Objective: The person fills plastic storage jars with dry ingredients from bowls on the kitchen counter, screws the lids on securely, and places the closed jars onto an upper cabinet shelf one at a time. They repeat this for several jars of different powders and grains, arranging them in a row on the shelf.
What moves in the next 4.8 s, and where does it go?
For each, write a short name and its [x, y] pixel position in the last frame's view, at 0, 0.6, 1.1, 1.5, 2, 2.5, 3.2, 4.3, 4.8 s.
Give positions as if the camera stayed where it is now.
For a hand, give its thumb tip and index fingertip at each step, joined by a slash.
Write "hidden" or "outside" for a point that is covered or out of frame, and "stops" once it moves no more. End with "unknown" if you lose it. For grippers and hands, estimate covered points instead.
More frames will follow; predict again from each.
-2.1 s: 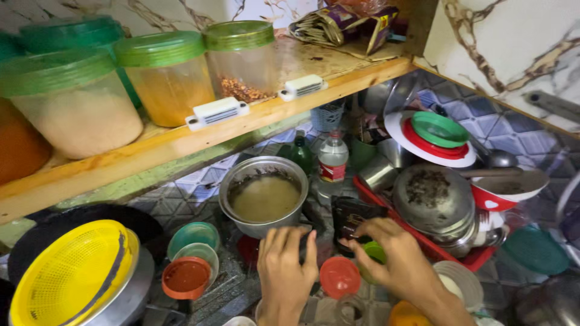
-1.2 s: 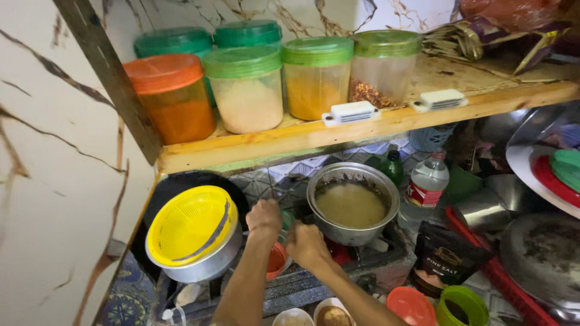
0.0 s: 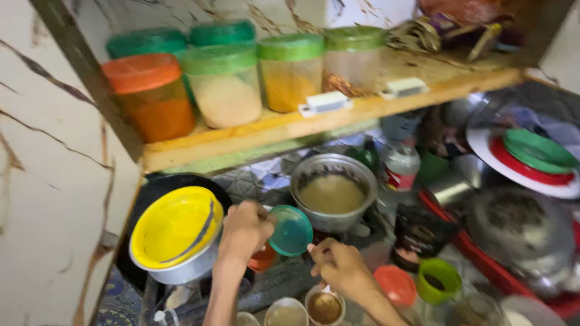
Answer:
teal screw lid: [290, 230] [445, 321] outside outside outside outside [575, 312] [510, 298] [520, 322]
left hand: [269, 223]/[265, 219] outside/[452, 308] outside/[522, 302] outside/[553, 308] outside/[568, 311] outside/[570, 311] outside/[543, 278] outside/[496, 276] outside/[510, 296]
right hand: [312, 252]/[316, 259] outside outside outside outside outside outside outside outside/[546, 319]

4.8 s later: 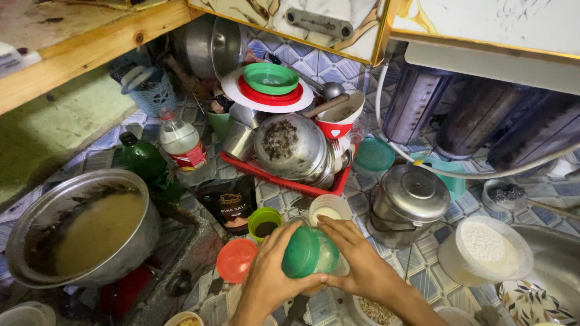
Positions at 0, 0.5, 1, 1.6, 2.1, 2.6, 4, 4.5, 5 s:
teal screw lid: [300, 252] [304, 252] [319, 252] [320, 251] [319, 250] [314, 242] [314, 253] [313, 243] [314, 246]
teal plastic jar: [322, 254] [322, 256] [327, 260] [326, 260] [323, 260] [336, 259] [339, 258] [338, 248] [337, 250]
left hand: [326, 278]/[298, 221] [329, 287]/[303, 220] [332, 289]/[317, 223] [334, 296]/[323, 225] [343, 280]/[319, 221] [339, 247]/[312, 213] [330, 252]/[312, 216] [330, 242]/[313, 210] [337, 259]/[317, 210]
right hand: [321, 279]/[321, 224] [321, 285]/[320, 225] [351, 261]/[356, 210] [343, 249]/[348, 215] [344, 245]/[341, 222] [356, 236]/[336, 229] [352, 240]/[336, 241] [353, 230]/[336, 232] [352, 219]/[327, 232]

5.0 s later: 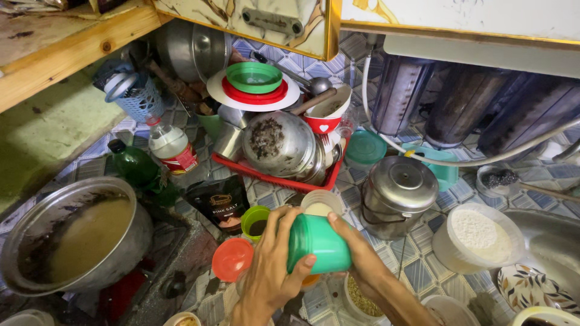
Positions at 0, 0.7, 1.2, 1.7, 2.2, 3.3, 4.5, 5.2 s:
teal screw lid: [298, 243] [299, 236] [300, 234] [304, 237] [302, 249] [306, 243] [303, 238] [259, 192]
teal plastic jar: [325, 245] [326, 242] [327, 239] [332, 242] [325, 249] [332, 248] [338, 240] [275, 223]
left hand: [317, 254]/[298, 207] [303, 224]/[295, 202] [279, 211]/[301, 204] [303, 228]/[301, 206] [287, 208]/[310, 209] [280, 212]/[308, 215] [326, 242]/[301, 205] [267, 206]/[233, 183]
right hand: [335, 213]/[313, 228] [336, 212]/[316, 229] [341, 208]/[321, 228] [341, 207]/[320, 229] [335, 217]/[319, 232] [338, 210]/[320, 243] [350, 225]/[335, 223] [269, 227]/[260, 180]

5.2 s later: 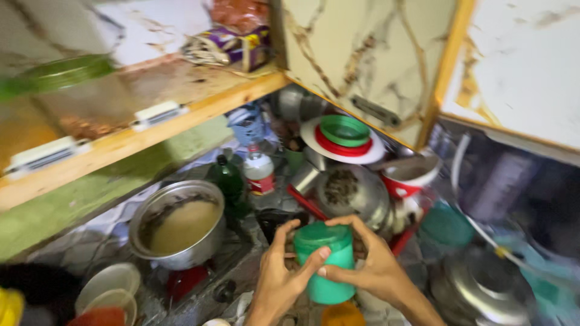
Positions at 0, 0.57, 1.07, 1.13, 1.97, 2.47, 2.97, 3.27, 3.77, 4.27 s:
teal screw lid: [323, 237] [244, 180] outside outside outside outside outside outside stops
teal plastic jar: [328, 272] [259, 217] [156, 33] [141, 13] outside [0, 79] outside [0, 79] stops
left hand: [326, 253]/[302, 221] [257, 202]/[238, 174] outside/[90, 2] outside outside outside outside outside [47, 116]/[13, 100] [269, 263]/[260, 252]
right hand: [322, 273]/[326, 226] [261, 223]/[255, 173] [145, 31]/outside [124, 9]/outside outside outside outside outside/[29, 50] [112, 144]/[106, 67] [295, 265]/[300, 249]

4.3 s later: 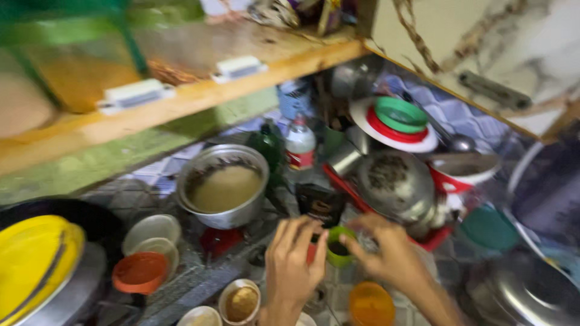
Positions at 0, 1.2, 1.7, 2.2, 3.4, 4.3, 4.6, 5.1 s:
translucent jar with bright orange lid: [372, 306] [360, 256] [339, 155] outside outside outside outside outside
left hand: [325, 235]/[317, 222] [372, 258]/[355, 216] [328, 157]/[314, 107] outside outside [156, 24]/outside [157, 30]/[128, 4] [131, 23]/outside
right hand: [344, 241]/[349, 225] [357, 274]/[367, 215] [342, 161]/[352, 103] outside outside outside outside/[187, 5] outside/[196, 13]

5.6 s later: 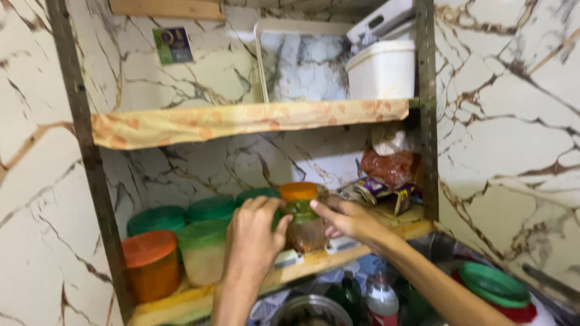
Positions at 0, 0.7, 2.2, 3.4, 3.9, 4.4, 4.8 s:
left hand: [289, 218]/[281, 205] outside outside outside outside outside outside
right hand: [315, 207]/[322, 207] outside outside outside outside outside outside

